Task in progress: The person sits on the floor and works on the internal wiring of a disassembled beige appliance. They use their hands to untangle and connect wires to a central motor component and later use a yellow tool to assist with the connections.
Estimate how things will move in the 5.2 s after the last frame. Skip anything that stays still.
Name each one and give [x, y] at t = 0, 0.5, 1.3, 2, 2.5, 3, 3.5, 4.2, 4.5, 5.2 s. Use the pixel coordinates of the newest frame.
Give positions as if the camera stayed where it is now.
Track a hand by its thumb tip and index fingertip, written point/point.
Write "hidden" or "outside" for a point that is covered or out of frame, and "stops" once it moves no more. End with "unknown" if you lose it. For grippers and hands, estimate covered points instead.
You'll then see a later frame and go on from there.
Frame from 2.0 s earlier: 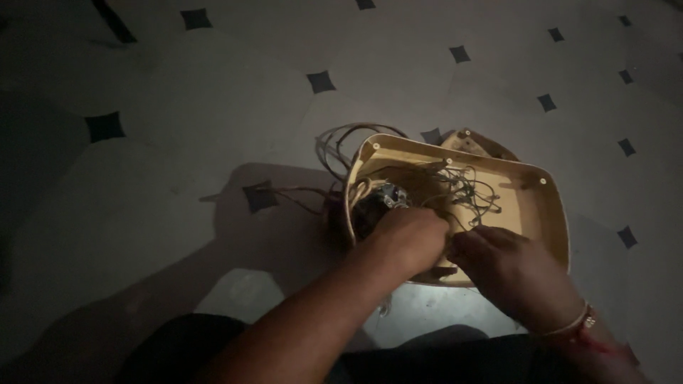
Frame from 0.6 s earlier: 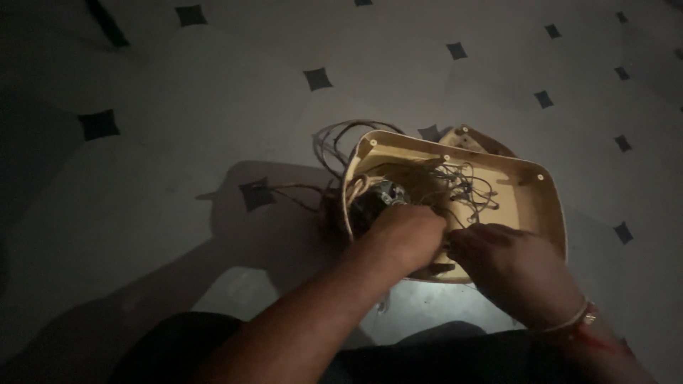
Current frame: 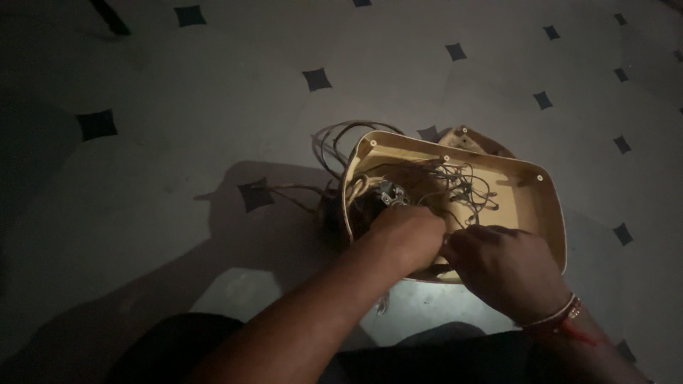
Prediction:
beige appliance housing with motor and wires: [452, 209] [450, 204] [446, 202] [460, 213] [442, 209] [458, 208] [459, 196] [444, 198] [450, 204] [444, 195]
yellow screwdriver: hidden hidden hidden [364, 104] [372, 117] [367, 140] [378, 131] [413, 154] [410, 151] [419, 189]
left hand: [429, 238]/[425, 246] [428, 246]/[423, 250] [430, 233]/[423, 238] [380, 91]/[383, 102] [386, 110]/[390, 118] [383, 137]/[385, 140] [396, 143]/[402, 139] [435, 172]/[429, 164] [433, 172]/[429, 161] [412, 200]/[413, 190]
right hand: [448, 249]/[450, 250] [447, 239]/[465, 259] [456, 236]/[448, 232] [414, 268]/[412, 256] [389, 276]/[385, 268] [383, 278]/[382, 270] [437, 259]/[430, 261] [439, 174]/[438, 163] [450, 177]/[441, 171] [443, 211]/[442, 212]

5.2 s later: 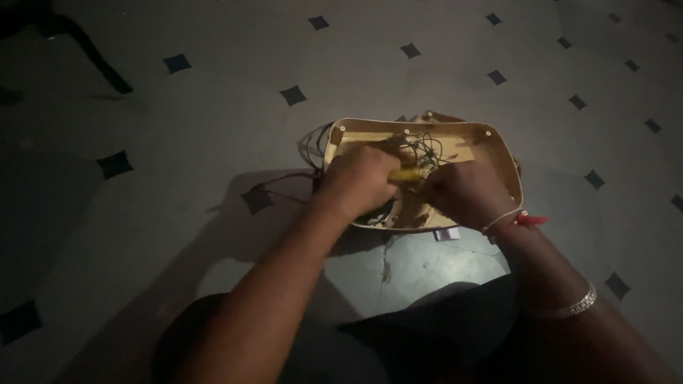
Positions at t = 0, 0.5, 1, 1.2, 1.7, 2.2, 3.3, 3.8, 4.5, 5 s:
yellow screwdriver: [397, 175] [403, 186] [397, 169] [397, 169] [395, 171] [395, 170] [382, 156] [373, 145] [379, 149] [380, 149]
left hand: [393, 186]/[393, 177] [385, 182]/[385, 185] [384, 180]/[384, 171] [382, 181]/[383, 173] [381, 180]/[383, 172] [381, 179]/[382, 174] [395, 159]/[380, 161] [388, 144]/[373, 150] [391, 151]/[379, 153] [390, 153]/[380, 155]
right hand: [424, 190]/[424, 192] [409, 207]/[420, 214] [399, 215]/[411, 206] [399, 214]/[411, 207] [397, 214]/[412, 211] [396, 214]/[410, 207] [420, 191]/[417, 194] [408, 229]/[402, 231] [393, 235]/[397, 236] [397, 236]/[387, 241]

